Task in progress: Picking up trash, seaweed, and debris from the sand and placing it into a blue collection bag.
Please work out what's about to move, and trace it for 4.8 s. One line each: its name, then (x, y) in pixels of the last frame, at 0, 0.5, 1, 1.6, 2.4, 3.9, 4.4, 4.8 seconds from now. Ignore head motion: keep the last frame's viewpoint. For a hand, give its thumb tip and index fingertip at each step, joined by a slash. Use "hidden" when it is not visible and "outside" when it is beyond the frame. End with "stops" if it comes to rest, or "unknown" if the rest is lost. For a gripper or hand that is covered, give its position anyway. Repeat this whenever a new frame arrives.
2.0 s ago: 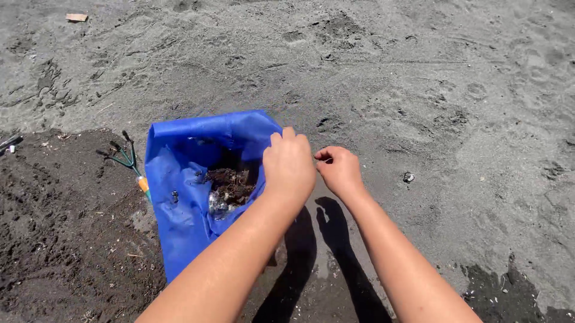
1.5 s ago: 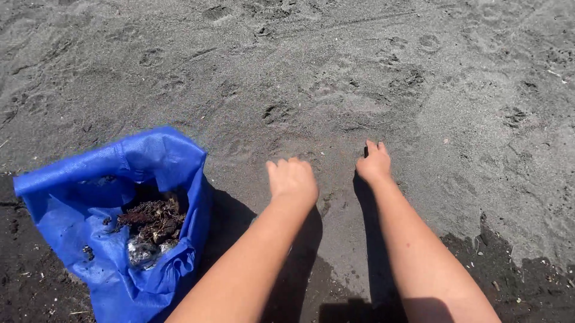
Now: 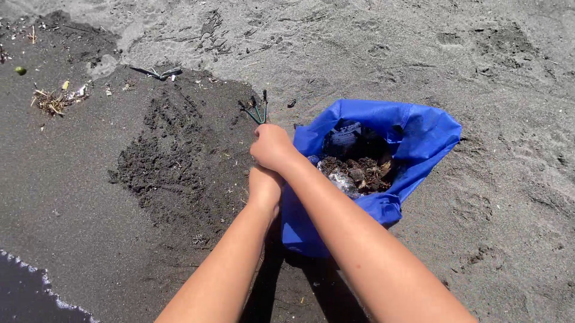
blue collection bag: (368, 166) (368, 166) (362, 171) (359, 156) (226, 108) outside outside outside
green and orange hand rake: (261, 121) (260, 160) (263, 265) (463, 280) outside outside (141, 38) (20, 5)
bent grey-green strip: (157, 74) (157, 74) (157, 74) (157, 74) (157, 74) (157, 74) (157, 74) (47, 54)
left hand: (279, 158)/(284, 161) (232, 175)/(228, 159) (381, 224)/(381, 213) (275, 169)/(268, 153) outside/(45, 8) outside outside outside
right hand: (258, 145)/(258, 140) (259, 181)/(273, 162) (278, 308)/(282, 296) outside (243, 53)/(273, 62) (113, 26)/(120, 27) (153, 69)/(156, 70) (40, 39)/(47, 48)

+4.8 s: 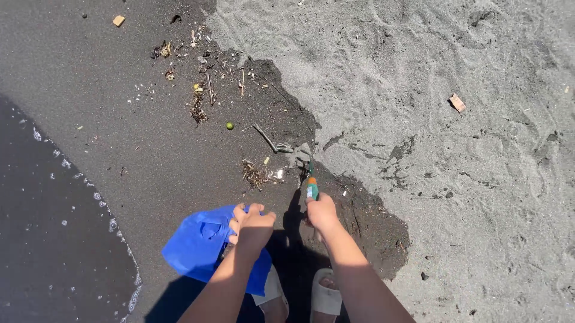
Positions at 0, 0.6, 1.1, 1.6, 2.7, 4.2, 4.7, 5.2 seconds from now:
green and orange hand rake: (312, 182) (402, 184) (485, 109) (418, 126) (329, 168) (257, 187) (240, 131) (253, 121)
bent grey-green strip: (272, 144) (261, 133) stops
brown seaweed and twig clump: (253, 174) (253, 174) (253, 174) (253, 174) (253, 174) (250, 173) (237, 121) (237, 121)
left hand: (272, 216)/(261, 207) (332, 196)/(325, 192) (397, 137)/(387, 133) (381, 154)/(371, 152) (260, 200)/(258, 198) (217, 201)/(222, 199) (228, 186)/(231, 185) (226, 138)/(227, 136)
right hand: (308, 199)/(307, 201) (397, 203)/(398, 203) (468, 129)/(480, 131) (421, 146)/(418, 145) (315, 181)/(317, 185) (274, 179)/(278, 175) (256, 100)/(255, 107) (249, 93)/(246, 101)

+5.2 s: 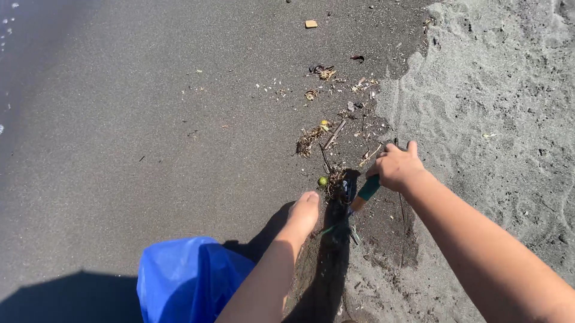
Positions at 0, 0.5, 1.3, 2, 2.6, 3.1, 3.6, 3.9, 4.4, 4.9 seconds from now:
green and orange hand rake: (358, 205) (326, 213) (210, 131) (328, 133) (295, 104) (371, 138) (330, 82) (338, 109) (394, 88) (355, 86)
left hand: (314, 194)/(312, 191) (300, 166)/(302, 164) (207, 157)/(189, 150) (248, 154)/(238, 148) (236, 150)/(230, 143) (272, 157)/(266, 150) (239, 157)/(233, 149) (243, 161)/(238, 152) (288, 151)/(286, 141) (288, 140)/(285, 132)
right hand: (382, 177)/(369, 180) (353, 199)/(339, 191) (249, 154)/(236, 132) (368, 149)/(358, 134) (319, 131)/(313, 109) (394, 161)/(401, 166) (338, 104)/(341, 113) (354, 131)/(352, 125) (399, 117)/(395, 119) (358, 110)/(356, 111)

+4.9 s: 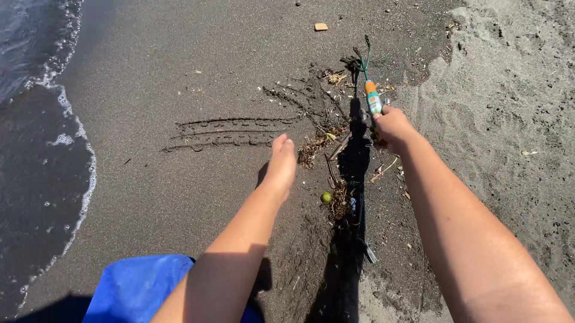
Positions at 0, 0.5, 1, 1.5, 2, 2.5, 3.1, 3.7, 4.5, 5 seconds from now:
green and orange hand rake: (370, 87) (383, 143) (412, 117) (388, 162) (359, 104) (387, 181) (411, 127) (428, 129) (408, 183) (467, 167)
dark seaweed clump with yellow bit: (312, 150) (322, 148) (324, 169) (324, 169) (324, 169) (323, 187) (320, 199) stops
left hand: (289, 143)/(286, 135) (300, 151)/(297, 143) (293, 156)/(293, 148) (294, 162)/(292, 154) (254, 152)/(256, 144) (286, 161)/(286, 156) (277, 160)/(277, 157) (303, 160)/(304, 157) (287, 132)/(283, 130) (318, 149)/(310, 132)
right hand: (372, 115)/(370, 116) (437, 163)/(420, 148) (417, 147)/(413, 140) (442, 186)/(425, 172) (369, 131)/(366, 122) (440, 199)/(421, 181) (423, 158)/(423, 148) (454, 174)/(444, 157) (463, 209)/(447, 193) (427, 165)/(423, 145)

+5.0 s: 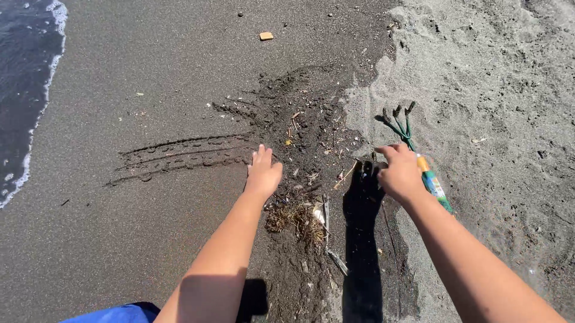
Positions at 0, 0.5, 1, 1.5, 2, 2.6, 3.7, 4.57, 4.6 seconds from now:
blue collection bag: (112, 315) (112, 315) (112, 315) (112, 315) (112, 315) (112, 315) outside (155, 256) (156, 259)
bent grey-green strip: (329, 247) (329, 247) (327, 254) (325, 262) (323, 270) (217, 283) hidden hidden hidden
brown seaweed and twig clump: (305, 223) (305, 223) (305, 223) (321, 254) (304, 238) (203, 237) outside (69, 294) (69, 294)
left hand: (276, 165)/(266, 148) (267, 194)/(263, 179) (287, 202)/(279, 186) (321, 286)/(307, 213) (293, 247)/(294, 227) (177, 207)/(159, 203) outside (33, 150)/(19, 150) (43, 148)/(30, 142)
right hand: (383, 168)/(377, 149) (294, 163)/(279, 140) (303, 201)/(291, 187) (340, 278)/(315, 215) (307, 259)/(298, 235) (191, 236)/(191, 234) outside (126, 277)/(95, 263) (142, 261)/(114, 250)

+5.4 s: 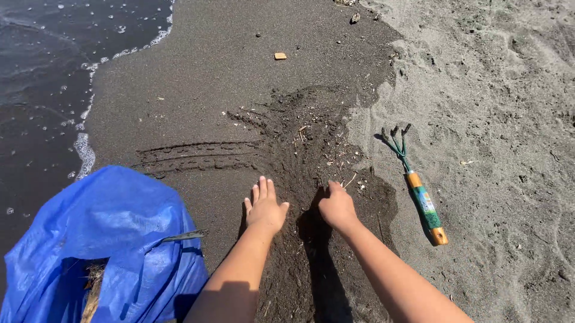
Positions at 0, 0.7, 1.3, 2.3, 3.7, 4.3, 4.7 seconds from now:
blue collection bag: (108, 251) (108, 251) (108, 251) (108, 251) (108, 251) (108, 251) (129, 257)
thin pale stick: (349, 181) (349, 181) (349, 181) (349, 181) (306, 232) hidden hidden
left hand: (286, 203)/(267, 178) (281, 216)/(271, 178) (274, 212)/(272, 179) (282, 213)/(273, 177) (307, 274)/(308, 272) (64, 304)/(59, 298) (59, 318)/(68, 310)
right hand: (328, 202)/(333, 180) (314, 149)/(309, 132) (338, 151)/(340, 148) (351, 186)/(347, 173) (324, 236)/(320, 232) (102, 273)/(115, 261) (104, 303)/(120, 280)

